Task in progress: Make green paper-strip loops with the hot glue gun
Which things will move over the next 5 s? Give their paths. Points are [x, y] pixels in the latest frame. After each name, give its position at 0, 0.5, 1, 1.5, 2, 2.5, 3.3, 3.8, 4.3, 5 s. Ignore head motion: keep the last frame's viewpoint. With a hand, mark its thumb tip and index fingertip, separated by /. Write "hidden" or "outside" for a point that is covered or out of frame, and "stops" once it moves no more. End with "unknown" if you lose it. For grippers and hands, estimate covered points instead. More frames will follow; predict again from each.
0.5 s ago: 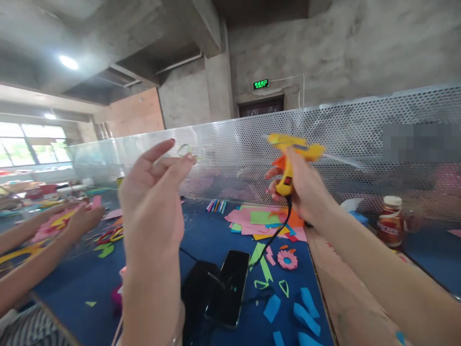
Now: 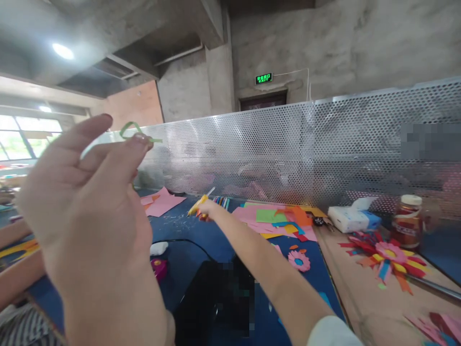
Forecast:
yellow hot glue gun: [261, 185] [222, 211] [197, 227] [197, 227] [197, 227] hidden hidden hidden hidden hidden
light green paper strip loop: [220, 152] [230, 161] [353, 242] outside outside outside outside stops

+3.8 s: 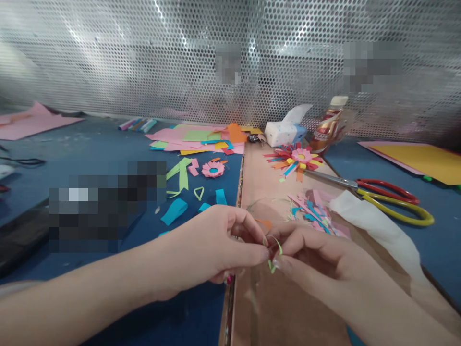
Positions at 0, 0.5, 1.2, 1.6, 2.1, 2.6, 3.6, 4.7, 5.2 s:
left hand: [274, 253]/[266, 249] [272, 253]/[265, 248] [274, 254]/[265, 248] [276, 250]/[265, 247] [276, 255]/[267, 251] [283, 251]/[266, 250] [284, 247]/[270, 246] [279, 262]/[277, 249] [275, 260]/[275, 250]
right hand: [275, 257]/[278, 271] [277, 260]/[285, 275] [279, 257]/[285, 272] [278, 256]/[284, 271] [277, 252]/[283, 267] [278, 254]/[283, 272] [276, 250]/[275, 254] [278, 248]/[283, 256] [280, 251]/[280, 258]

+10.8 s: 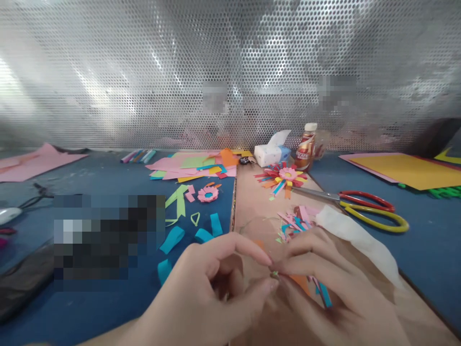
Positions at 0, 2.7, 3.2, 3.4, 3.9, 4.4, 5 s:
light green paper strip loop: [274, 275] hidden hidden [293, 325] [277, 298] [273, 275] [277, 277]

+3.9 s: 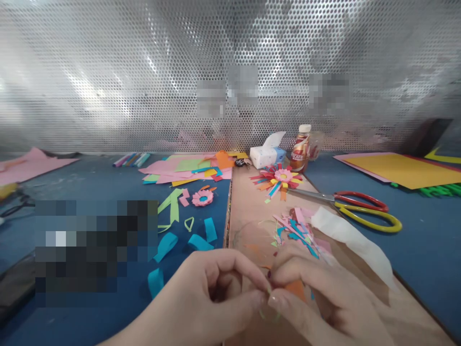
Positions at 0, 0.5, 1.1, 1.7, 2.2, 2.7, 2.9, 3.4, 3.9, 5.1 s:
light green paper strip loop: [270, 308] [267, 283] [270, 286] [268, 275] [269, 283] [268, 283] [273, 288] [270, 300] [267, 278] [269, 283]
left hand: [273, 299]/[268, 298] [268, 275]/[264, 268] [287, 298]/[269, 327] [277, 304]/[257, 321] [276, 312]/[263, 326] [281, 318]/[263, 327] [280, 331]/[265, 338] [266, 322]/[258, 333] [274, 303]/[260, 321] [272, 306]/[261, 329]
right hand: [268, 293]/[272, 303] [275, 283]/[272, 293] [315, 305]/[274, 307] [268, 279]/[270, 295] [266, 276]/[276, 290] [263, 287]/[263, 282] [260, 294]/[251, 280] [262, 279]/[260, 306] [276, 241]/[271, 285] [260, 259]/[274, 292]

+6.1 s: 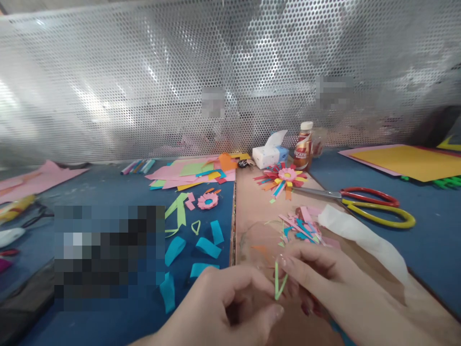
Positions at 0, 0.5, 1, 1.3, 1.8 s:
light green paper strip loop: [279, 280] [277, 274] [276, 273] [272, 270] [270, 265]
left hand: [278, 313]/[271, 313] [268, 290]/[263, 299] [269, 286]/[260, 296] [270, 286]/[256, 292] [280, 283]/[263, 288]
right hand: [271, 255]/[291, 291] [273, 253]/[287, 288] [272, 253]/[291, 289] [270, 257]/[285, 287] [282, 287]/[270, 309]

